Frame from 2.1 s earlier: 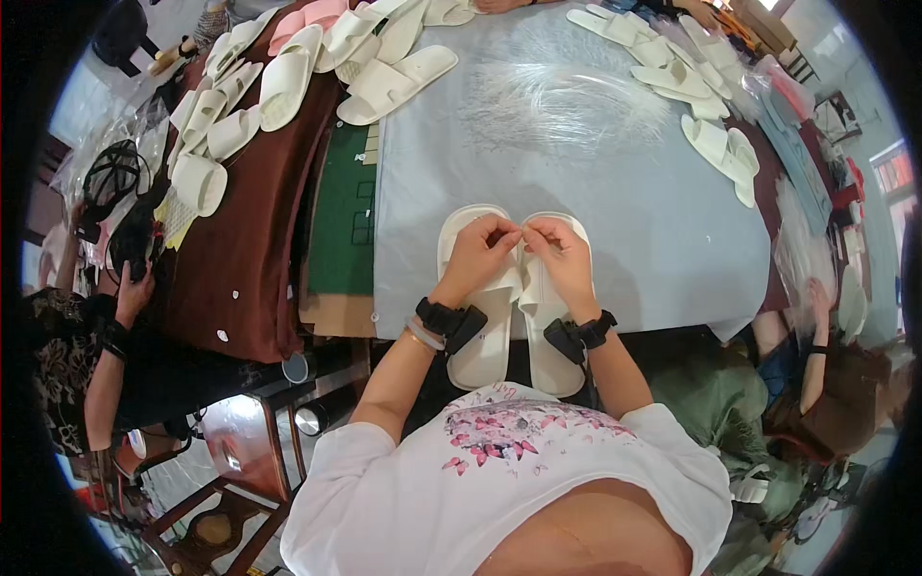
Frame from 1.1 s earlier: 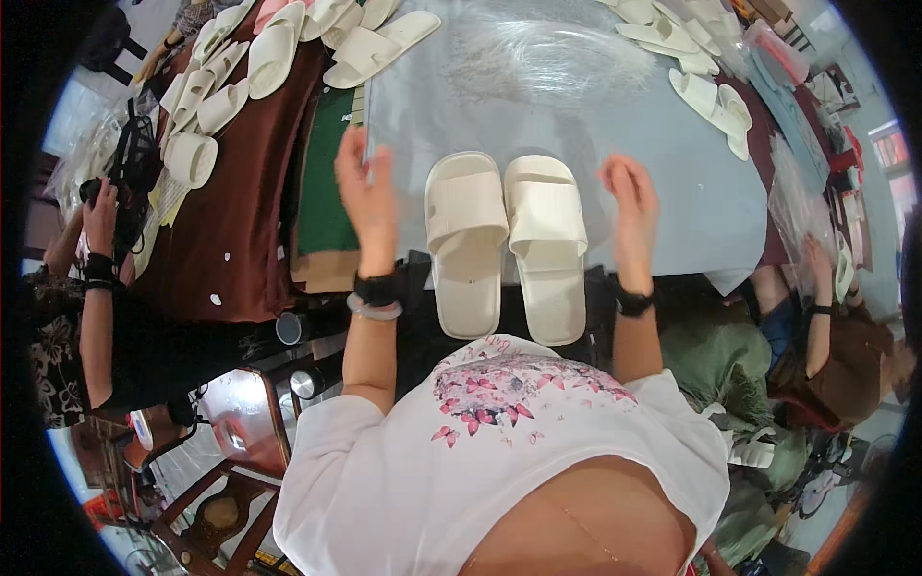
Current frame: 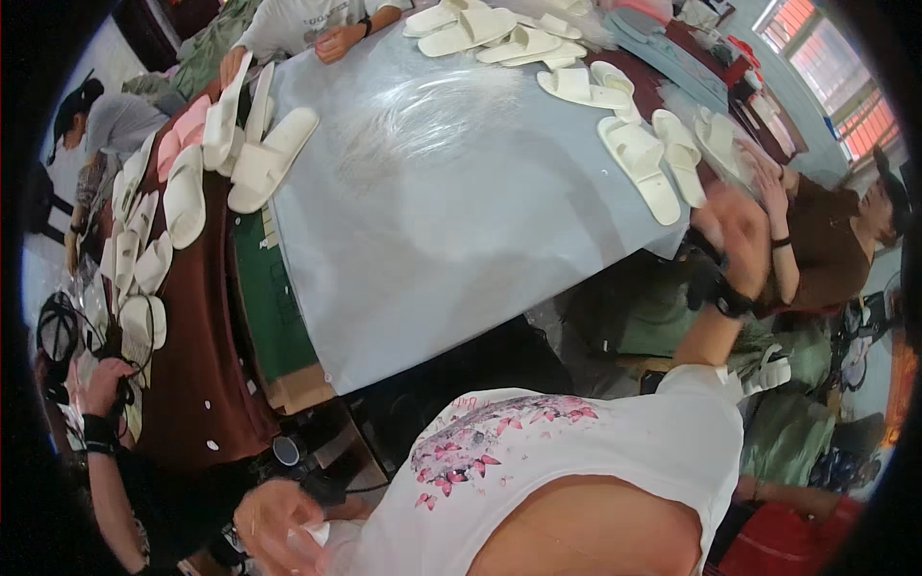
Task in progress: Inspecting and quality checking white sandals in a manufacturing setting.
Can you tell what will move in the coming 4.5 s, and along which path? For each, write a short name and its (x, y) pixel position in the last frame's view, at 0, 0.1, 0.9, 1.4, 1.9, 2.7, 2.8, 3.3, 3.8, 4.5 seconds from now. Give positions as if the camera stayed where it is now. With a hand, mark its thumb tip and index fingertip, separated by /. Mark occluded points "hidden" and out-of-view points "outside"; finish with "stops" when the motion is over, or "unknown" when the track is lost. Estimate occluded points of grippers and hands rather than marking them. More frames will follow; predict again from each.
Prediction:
white slide sandal: (184, 194) (184, 194) (184, 194) (182, 200) (221, 204) (389, 304) (414, 275) (359, 296) (378, 298) (377, 298)
white slide sandal: hidden hidden (169, 193) (181, 172) (234, 150) (622, 222) (581, 229) (427, 266) (437, 277) (439, 280)
left hand: (319, 505)/(332, 503) (319, 558)/(338, 571) outside (214, 217)/(198, 208) (226, 232)/(236, 220) (323, 300)/(336, 302) (342, 250)/(348, 242) (360, 319)/(324, 301) (434, 367)/(408, 329) (431, 349)/(417, 326)
right hand: (719, 218)/(710, 206) (772, 335)/(758, 342) (758, 454)/(747, 470) (509, 314)/(495, 301) (480, 307)/(466, 300) (664, 236)/(648, 214) (631, 223)/(610, 205) (417, 269)/(422, 227) (469, 327)/(454, 293) (312, 203)/(303, 200)

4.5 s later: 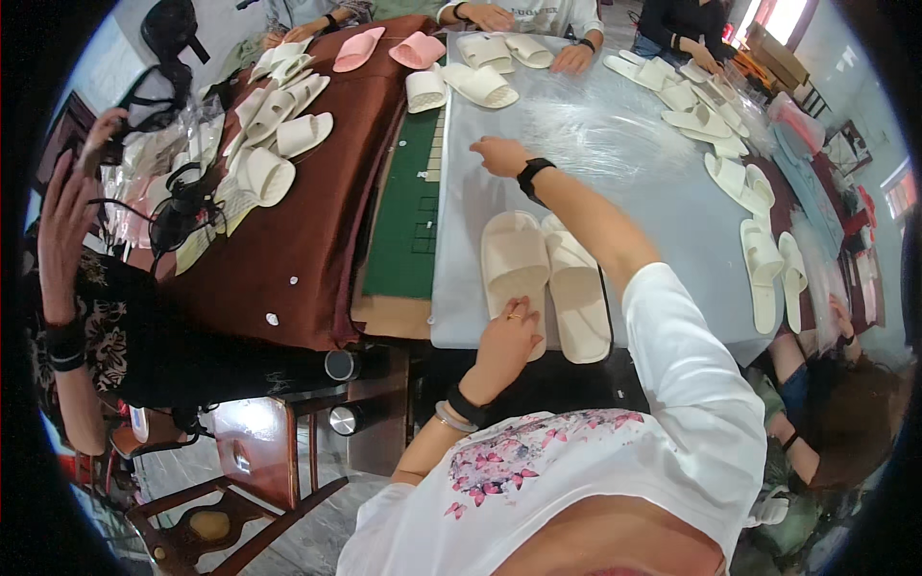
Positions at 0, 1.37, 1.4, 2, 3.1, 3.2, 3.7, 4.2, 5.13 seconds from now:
thin clear plastic tie: hidden (580, 367) (592, 367) (565, 351) (550, 311) (544, 288) (517, 256) (536, 239) (571, 272)
left hand: (535, 342)/(535, 316) (453, 287)/(474, 291) (446, 283)/(466, 287) (521, 341)/(531, 329) (532, 319)/(535, 318) (517, 309)/(523, 313) (520, 268)/(526, 265) (527, 254)/(523, 240) (578, 267)/(566, 262)
right hand: (482, 165)/(474, 158) (614, 371)/(615, 374) (626, 369)/(626, 373) (611, 355)/(608, 360) (572, 291)/(571, 289) (583, 256)/(576, 258) (510, 231)/(507, 240) (575, 221)/(552, 216) (568, 290)/(580, 306)

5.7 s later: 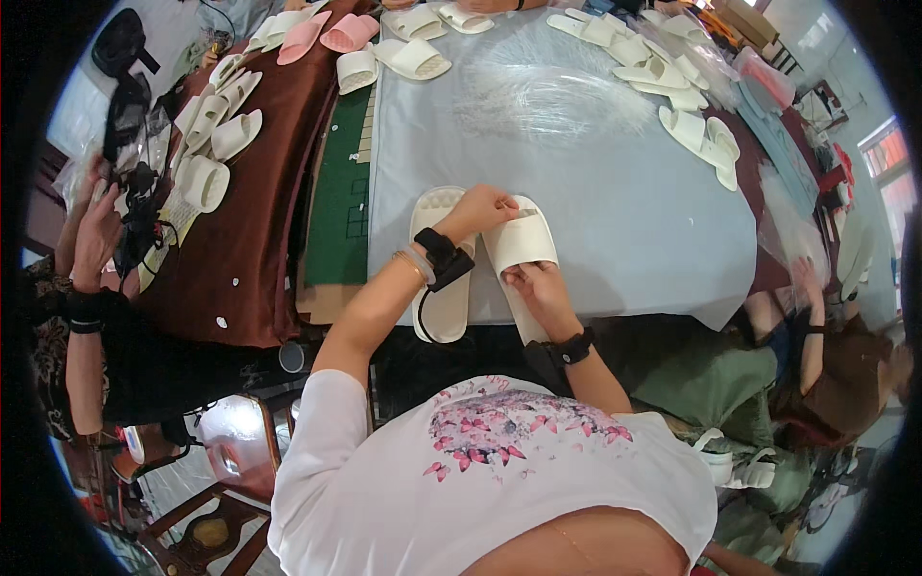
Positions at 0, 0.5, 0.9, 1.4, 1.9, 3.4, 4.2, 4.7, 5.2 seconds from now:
white slide sandal: (441, 268) (441, 268) (441, 268) (441, 268) (441, 268) (441, 268) (452, 275) (735, 176) (735, 176)
white slide sandal: (524, 266) (519, 266) (519, 266) (519, 266) (519, 266) (519, 266) (520, 268) (741, 215) (741, 215)
white slide sandal: (202, 183) (202, 183) (202, 183) (202, 183) (202, 183) (202, 183) (202, 183) (211, 182) (232, 183)
thin clear plastic tie: (516, 238) (500, 221) (470, 181) (501, 183) (483, 179) (480, 183) (488, 173) hidden hidden
left hand: (516, 214)/(513, 210) (490, 173)/(491, 171) (459, 166)/(461, 161) (455, 175)/(472, 186) (467, 179)/(475, 179) (473, 185)/(476, 187) (451, 163)/(439, 149) (223, 174)/(186, 168) (243, 168)/(218, 150)
right hand: (523, 258)/(514, 256) (533, 270)/(522, 273) (484, 180)/(481, 178) (541, 166)/(532, 154) (494, 172)/(488, 156) (487, 183)/(481, 183) (539, 173)/(533, 175) (746, 180)/(754, 171) unknown

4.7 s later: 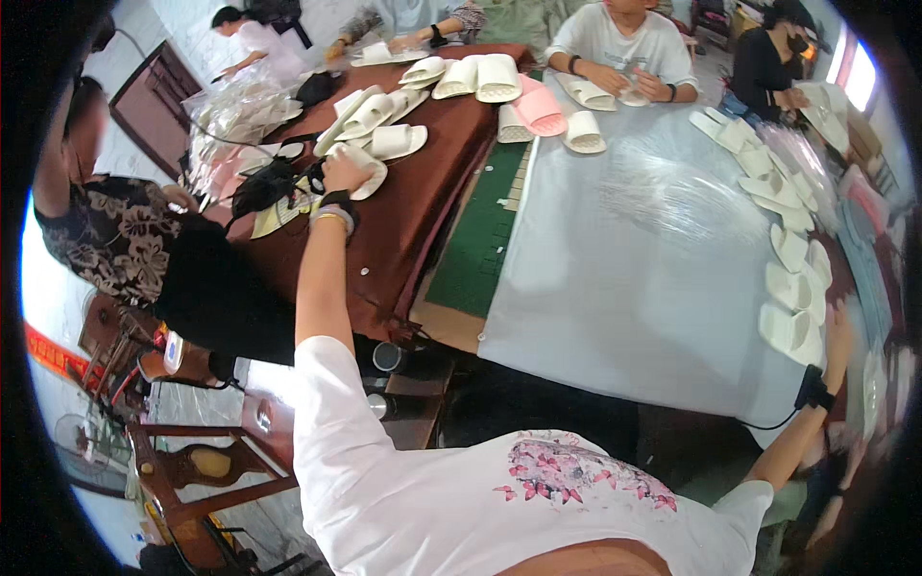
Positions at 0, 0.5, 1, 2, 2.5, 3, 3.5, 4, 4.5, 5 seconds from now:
white slide sandal: hidden hidden (432, 168) (582, 239) (582, 239) (582, 239) (552, 254) (555, 304) stops
white slide sandal: (360, 173) (382, 182) (472, 214) (624, 298) (624, 298) (624, 298) (601, 311) (611, 327) stops
left hand: (372, 170)/(337, 149) (395, 173)/(373, 147) (488, 203)/(467, 177) unknown

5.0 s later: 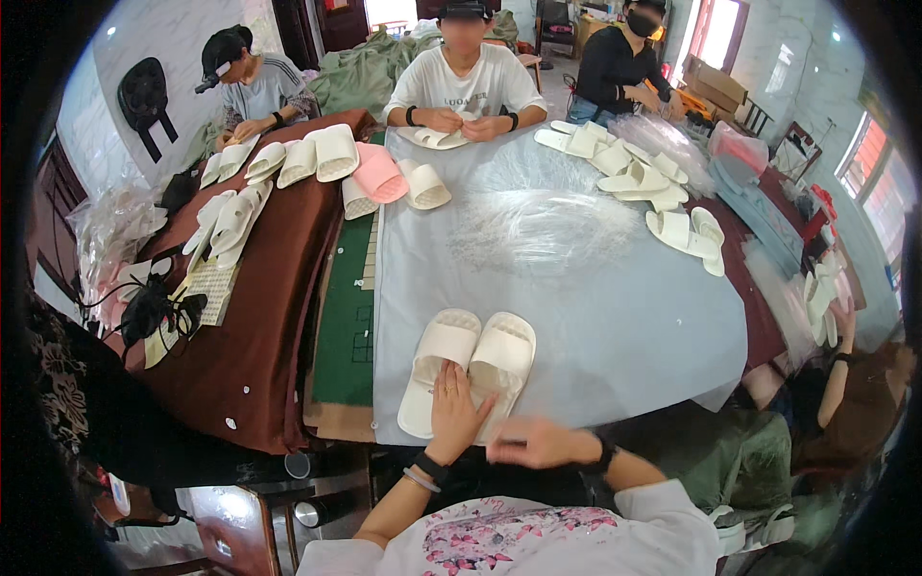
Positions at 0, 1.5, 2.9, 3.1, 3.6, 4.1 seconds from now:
white slide sandal: (438, 370) (453, 369) (442, 385) stops
thin clear plastic tie: (490, 439) (360, 394) (459, 351) (487, 352) (511, 347) (507, 361)
left hand: (493, 396)/(459, 365) (370, 400)/(379, 387) (455, 368)/(449, 347) (478, 360)/(481, 352) (513, 317)/(509, 310) (517, 358)/(504, 349)
right hand: (500, 450)/(498, 446) (561, 434)/(561, 439) (474, 345)/(470, 343) (501, 348)/(493, 348) (508, 390)/(501, 395) (513, 376)/(506, 374)

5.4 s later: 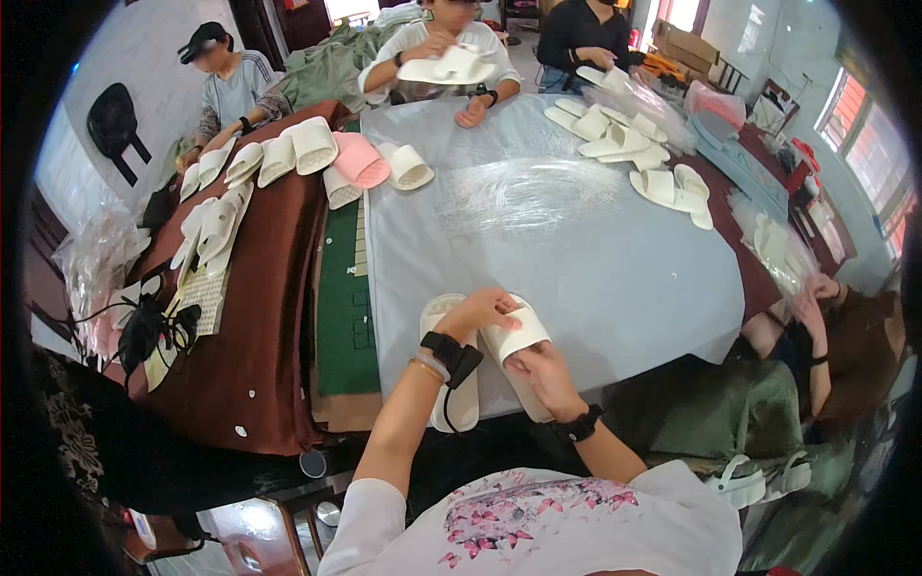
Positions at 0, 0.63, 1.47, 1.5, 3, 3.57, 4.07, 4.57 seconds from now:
thin clear plastic tie: (511, 331) (483, 286) (478, 277) (480, 278) stops
left hand: (516, 320)/(515, 309) (475, 272)/(472, 265) (461, 272)/(467, 264) (464, 274)/(468, 266) (483, 280)/(485, 282) stops
right hand: (521, 348)/(516, 337) (491, 286)/(490, 278) (486, 267)/(481, 271) (489, 268)/(484, 270) (498, 270)/(493, 271) stops

